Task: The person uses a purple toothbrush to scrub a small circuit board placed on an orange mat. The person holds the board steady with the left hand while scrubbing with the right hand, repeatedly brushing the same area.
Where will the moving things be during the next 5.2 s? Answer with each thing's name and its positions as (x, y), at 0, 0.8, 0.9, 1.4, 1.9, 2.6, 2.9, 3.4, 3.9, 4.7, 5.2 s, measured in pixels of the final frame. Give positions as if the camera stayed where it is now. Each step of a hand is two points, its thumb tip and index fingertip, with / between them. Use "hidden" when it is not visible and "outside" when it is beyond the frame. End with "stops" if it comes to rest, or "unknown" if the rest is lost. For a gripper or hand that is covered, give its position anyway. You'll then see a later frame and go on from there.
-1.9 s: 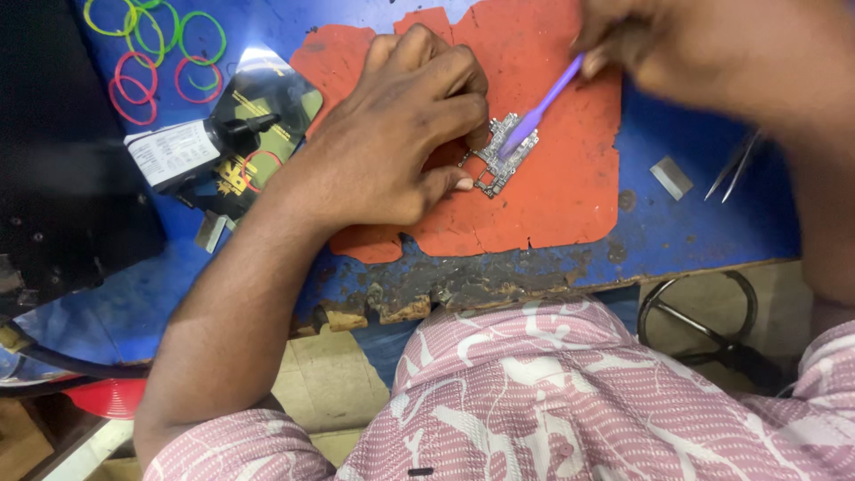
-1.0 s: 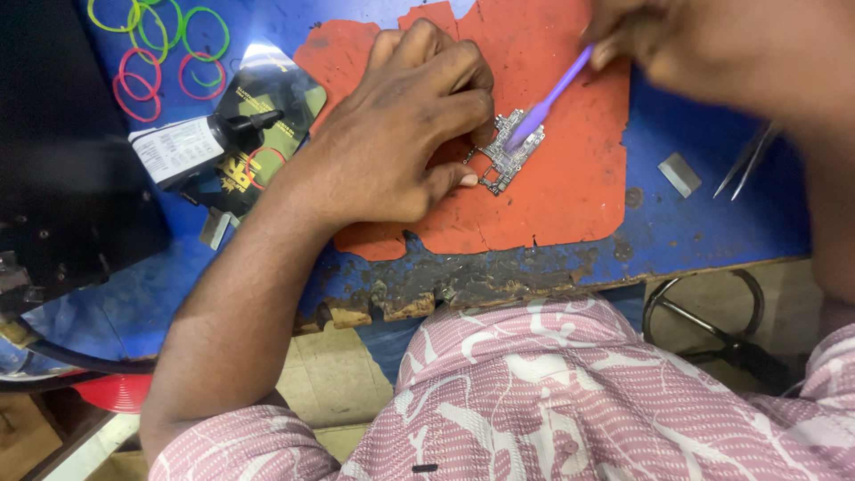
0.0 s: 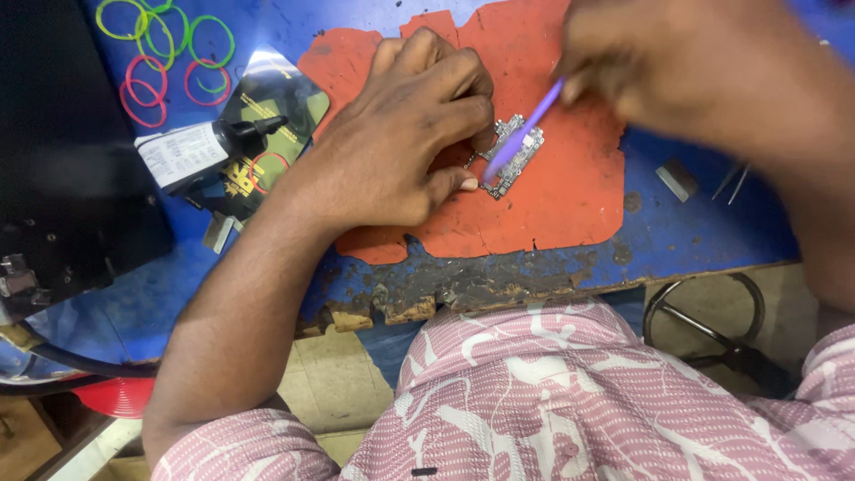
purple toothbrush: (530, 124) (553, 101) (540, 109) (553, 108) (527, 149) (544, 121) (536, 120) (526, 137) (555, 93) (540, 117) (528, 128)
right hand: (618, 78)/(595, 79) (590, 36)/(574, 39) (592, 64)/(579, 68) (583, 40)/(561, 46) (617, 99)/(598, 101) (622, 74)/(592, 75) (635, 101)/(575, 78) (612, 82)/(578, 85) (607, 34)/(590, 38) (627, 76)/(603, 73) (639, 68)/(606, 67)

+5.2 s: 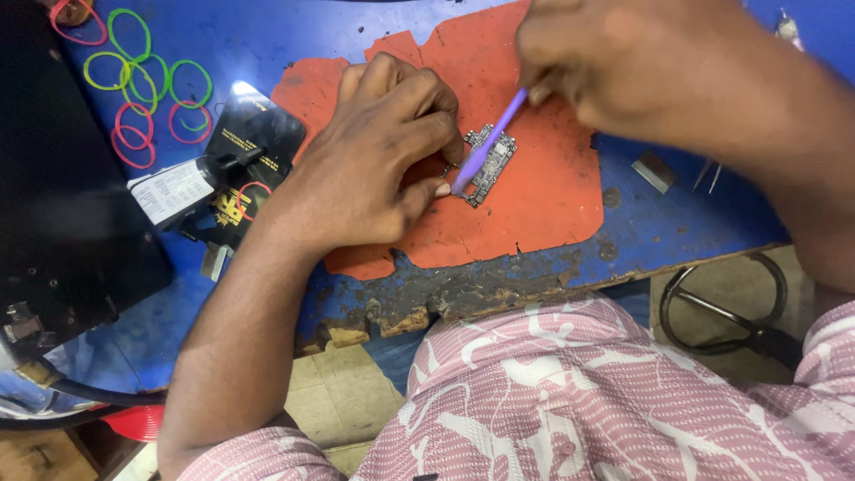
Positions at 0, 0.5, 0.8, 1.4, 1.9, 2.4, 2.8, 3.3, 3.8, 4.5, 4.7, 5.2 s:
purple toothbrush: (494, 136) (509, 111) (518, 96) (520, 95) (497, 139) (499, 139) (500, 138) (526, 98) (502, 138) (514, 100) (498, 137) (510, 114)

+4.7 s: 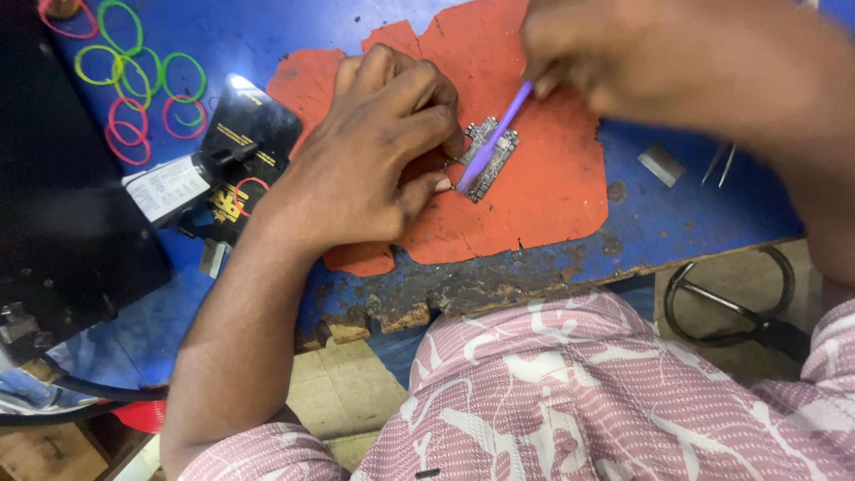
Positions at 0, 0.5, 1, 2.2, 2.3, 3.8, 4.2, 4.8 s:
purple toothbrush: (498, 131) (510, 107) (518, 118) (508, 145) (536, 95) (513, 92) (507, 103) (503, 112)
right hand: (579, 74)/(557, 66) (588, 69)/(568, 58) (584, 59)/(561, 64) (601, 69)/(581, 81) (578, 47)/(552, 40) (566, 50)/(546, 49) (570, 62)/(551, 60) (604, 83)/(579, 74)

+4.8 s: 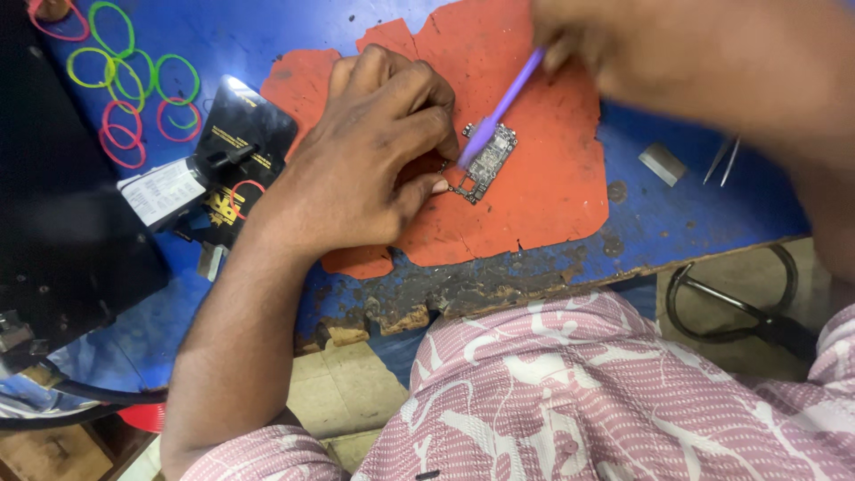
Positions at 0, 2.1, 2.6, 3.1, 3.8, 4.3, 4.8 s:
purple toothbrush: (502, 107) hidden (500, 145) (510, 97) (508, 100) (512, 129) (506, 121)

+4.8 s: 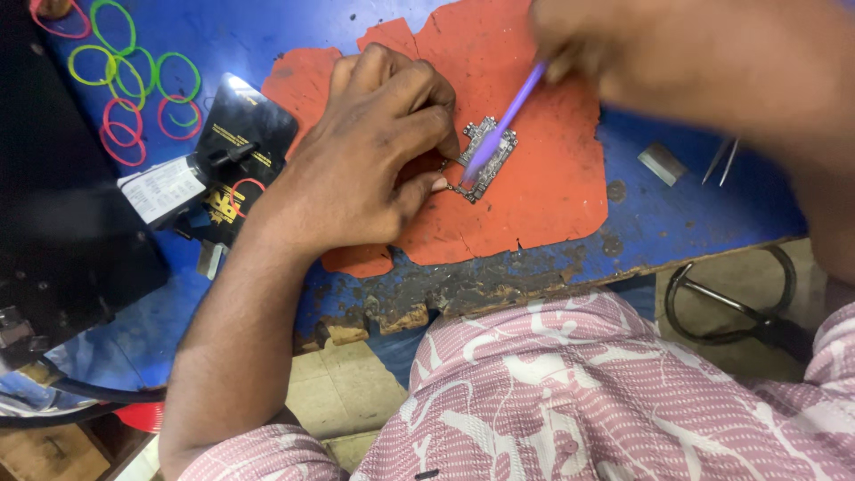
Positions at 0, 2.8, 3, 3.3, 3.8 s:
purple toothbrush: (506, 120) hidden (531, 102) (539, 100) (516, 136)

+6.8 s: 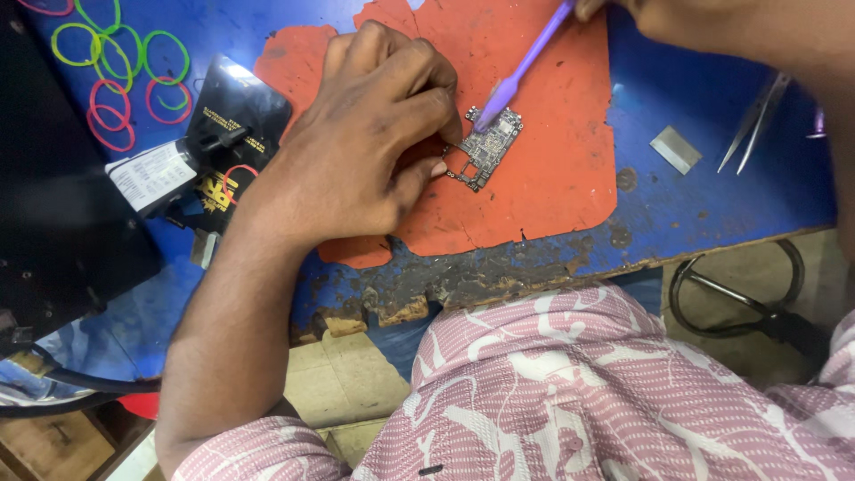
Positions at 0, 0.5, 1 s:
purple toothbrush: hidden (499, 114) (520, 79)

